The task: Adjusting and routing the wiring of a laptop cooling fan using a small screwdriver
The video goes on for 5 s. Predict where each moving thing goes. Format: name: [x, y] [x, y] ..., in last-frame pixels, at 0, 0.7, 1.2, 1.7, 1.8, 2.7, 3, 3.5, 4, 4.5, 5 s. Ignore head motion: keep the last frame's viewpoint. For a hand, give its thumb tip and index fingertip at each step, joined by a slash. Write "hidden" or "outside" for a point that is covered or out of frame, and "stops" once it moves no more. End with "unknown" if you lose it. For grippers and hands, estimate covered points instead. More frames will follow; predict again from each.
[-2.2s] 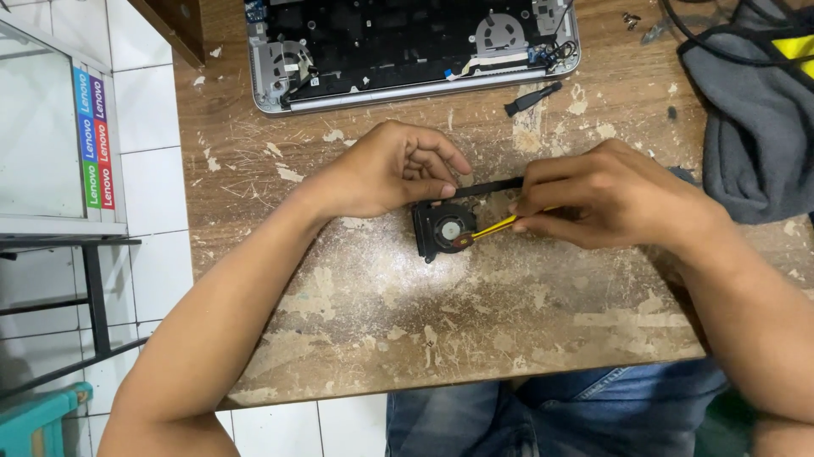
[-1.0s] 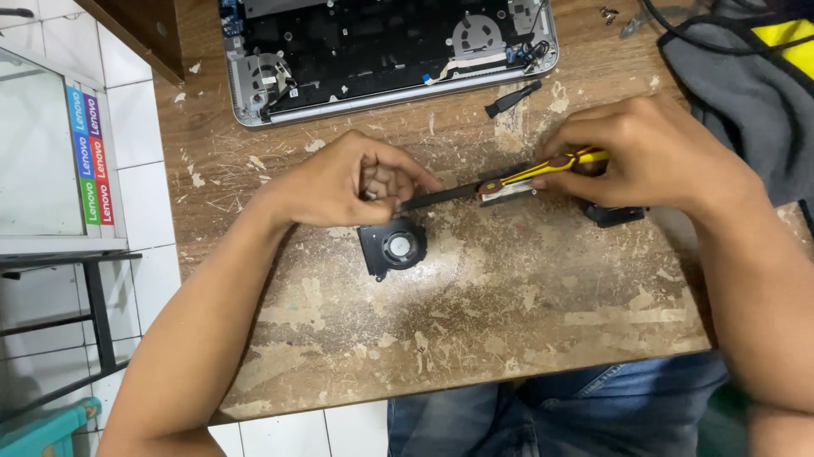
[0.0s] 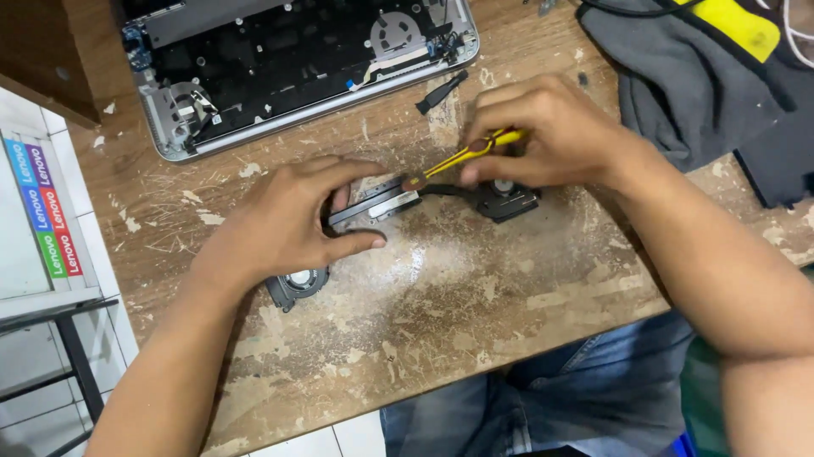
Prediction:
black dual-fan laptop heatsink assembly: [385, 199] [385, 201] [384, 201] [383, 203] [383, 202] [385, 202] [383, 202] [384, 201] [384, 200] [378, 198] [358, 190]
small yellow-handled brush tool: [466, 154] [541, 134] [545, 130] [536, 149] [538, 147] [519, 132] [526, 143] [523, 128] [534, 127] [522, 132] [513, 127]
left hand: [379, 247]/[385, 173] [381, 230]/[381, 187] [379, 229]/[382, 188] [376, 226]/[376, 190] [376, 228]/[377, 192] [377, 229]/[377, 190] [376, 228]/[375, 191] [378, 228]/[377, 191] [378, 227]/[378, 191] [370, 221]/[378, 185] [346, 215]/[353, 176]
right hand: [461, 180]/[471, 161] [516, 153]/[581, 124] [528, 154]/[584, 127] [527, 171]/[564, 155] [528, 171]/[560, 155] [512, 162]/[536, 139] [514, 168]/[539, 154] [506, 153]/[548, 133] [519, 149]/[564, 135] [507, 153]/[555, 137] [495, 140]/[537, 130]

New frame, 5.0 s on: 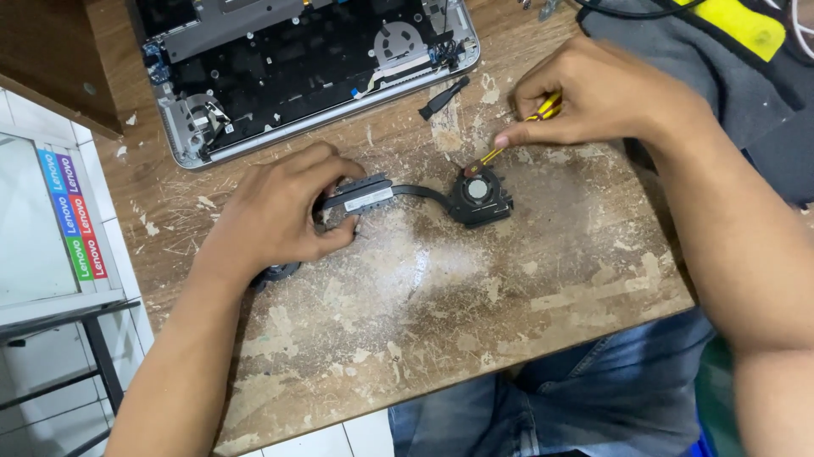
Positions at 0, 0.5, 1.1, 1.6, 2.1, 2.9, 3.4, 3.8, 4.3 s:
small yellow-handled brush tool: [518, 131] [516, 136] [502, 147] [509, 141] [532, 158] [505, 145] [520, 164] [508, 171] [527, 161]
left hand: [354, 219]/[361, 181] [354, 220]/[356, 179] [376, 214]/[363, 176] [375, 215]/[368, 180] [373, 213]/[367, 182] [374, 214]/[368, 181] [374, 213]/[369, 181] [374, 213]/[370, 180] [395, 214]/[378, 169]
right hand: [500, 144]/[541, 134] [495, 151]/[555, 134] [486, 159]/[545, 140] [486, 161]/[546, 143] [513, 177]/[571, 155] [484, 164]/[536, 147] [503, 183]/[563, 147] [495, 188]/[549, 159] [504, 187]/[558, 159]

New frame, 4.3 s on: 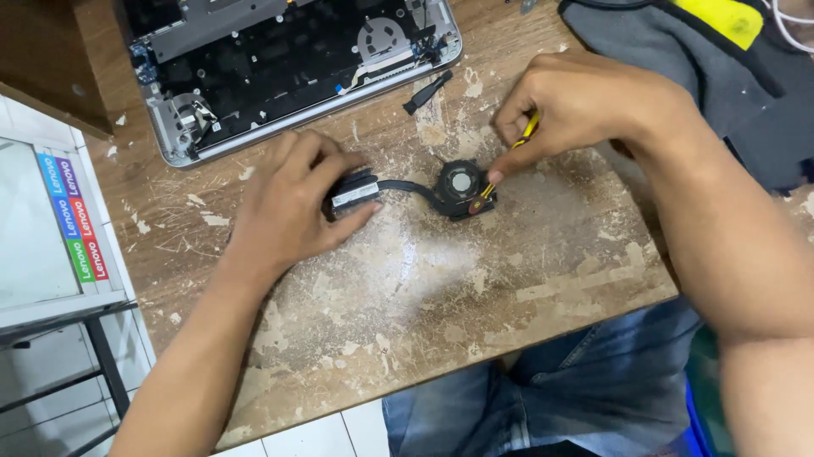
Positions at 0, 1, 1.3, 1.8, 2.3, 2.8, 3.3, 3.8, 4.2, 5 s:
small yellow-handled brush tool: [510, 155] [505, 152] [508, 152] [501, 151] [511, 154] [498, 168] [492, 172] [480, 178] [509, 159] [496, 157]
left hand: [381, 210]/[363, 166] [500, 222]/[480, 151] [492, 226]/[476, 164] [479, 223]/[470, 165] [458, 233]/[469, 164] [446, 224]/[466, 162] [447, 221]/[466, 166] [446, 219]/[466, 167] [447, 221]/[467, 166] [450, 224]/[467, 165]
right hand: [489, 181]/[540, 152] [486, 149]/[521, 137] [494, 177]/[527, 131] [496, 188]/[520, 144] [508, 191]/[526, 157] [486, 199]/[510, 159] [485, 199]/[512, 156] [467, 212]/[495, 173] [498, 192]/[529, 151] [488, 191]/[515, 148]

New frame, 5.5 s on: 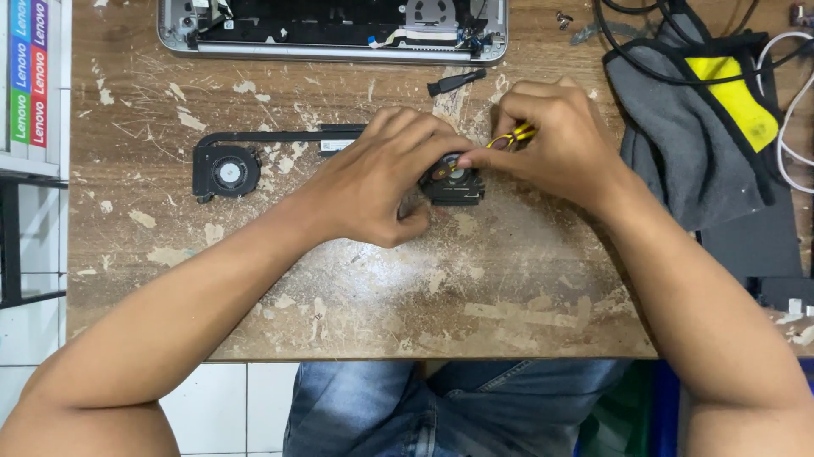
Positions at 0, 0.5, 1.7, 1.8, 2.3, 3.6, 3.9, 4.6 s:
small yellow-handled brush tool: [490, 147] [494, 149] [500, 142] [489, 157] [499, 160] [506, 148] [506, 157] [495, 164]
left hand: [425, 215]/[467, 159] [452, 220]/[469, 143] [444, 228]/[468, 154] [444, 229]/[466, 153] [444, 228]/[465, 152] [444, 227]/[459, 168] [445, 228]/[453, 177] [444, 227]/[447, 177]
right hand: [463, 169]/[510, 146] [467, 165]/[517, 142] [471, 162]/[518, 139] [465, 171]/[512, 150] [473, 179]/[525, 159] [480, 168]/[534, 149] [481, 179]/[539, 155] [476, 181]/[528, 159]

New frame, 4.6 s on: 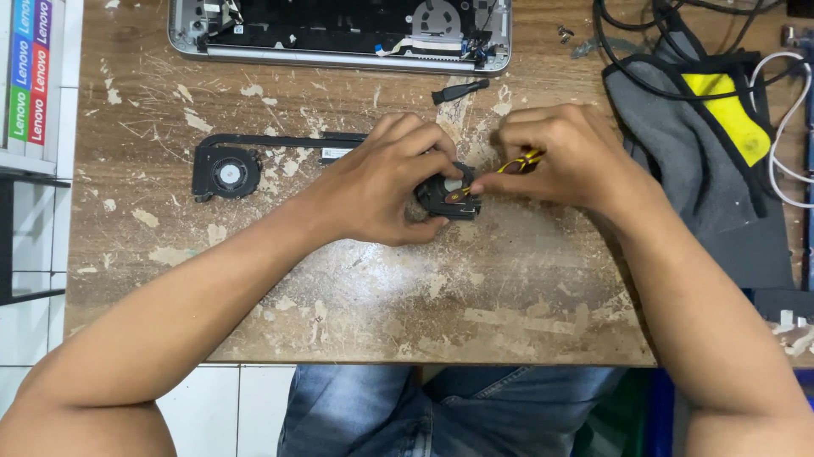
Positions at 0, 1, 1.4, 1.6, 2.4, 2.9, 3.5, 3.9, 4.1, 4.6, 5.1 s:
small yellow-handled brush tool: [497, 171] [520, 168] [520, 170] [513, 178] [523, 175] [506, 170] [501, 169] [499, 152] [490, 158] [481, 168] [511, 149]
left hand: [446, 232]/[450, 183] [444, 233]/[452, 182] [446, 231]/[456, 183] [445, 231]/[461, 190] [446, 233]/[436, 207] [444, 233]/[435, 205] [445, 233]/[430, 202] [443, 233]/[447, 179] [444, 231]/[446, 180] [444, 231]/[454, 173] [445, 231]/[462, 160]
right hand: [478, 187]/[530, 167] [498, 191]/[545, 169] [498, 195]/[543, 172] [494, 204]/[538, 179] [501, 200]/[551, 176] [485, 189]/[534, 168] [476, 191]/[519, 169] [466, 167]/[520, 152] [466, 169]/[517, 155] [461, 175]/[505, 163] [482, 157]/[542, 145]

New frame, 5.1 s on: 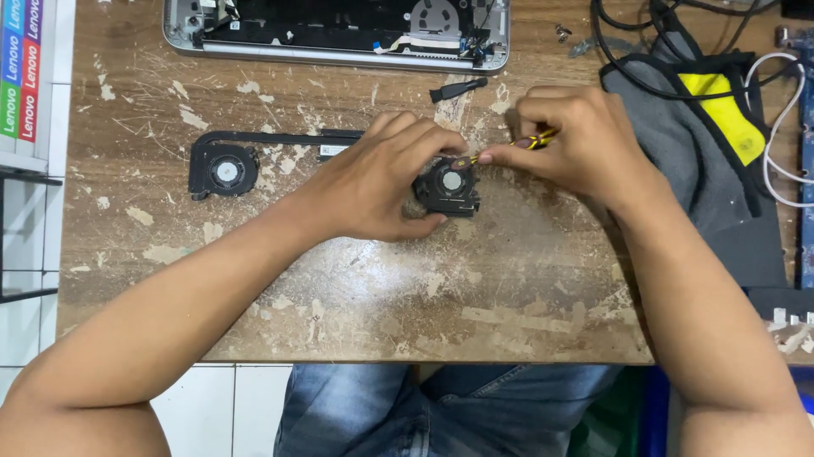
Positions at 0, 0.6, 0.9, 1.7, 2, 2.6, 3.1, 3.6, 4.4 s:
small yellow-handled brush tool: [509, 147] [513, 145] [509, 147] [512, 160] [489, 170] [486, 168] [496, 153] [493, 168] [500, 157]
left hand: [444, 229]/[460, 158] [444, 228]/[462, 157] [444, 230]/[462, 158] [444, 227]/[461, 164] [445, 228]/[447, 186] [446, 230]/[458, 179] [446, 227]/[454, 171] stops
right hand: [480, 155]/[540, 144] [485, 157]/[542, 147] [482, 156]/[541, 145] [483, 182]/[544, 161] [469, 189]/[516, 171] [466, 186]/[513, 171] [466, 169]/[518, 157] [469, 177]/[516, 163] [475, 166]/[526, 153]

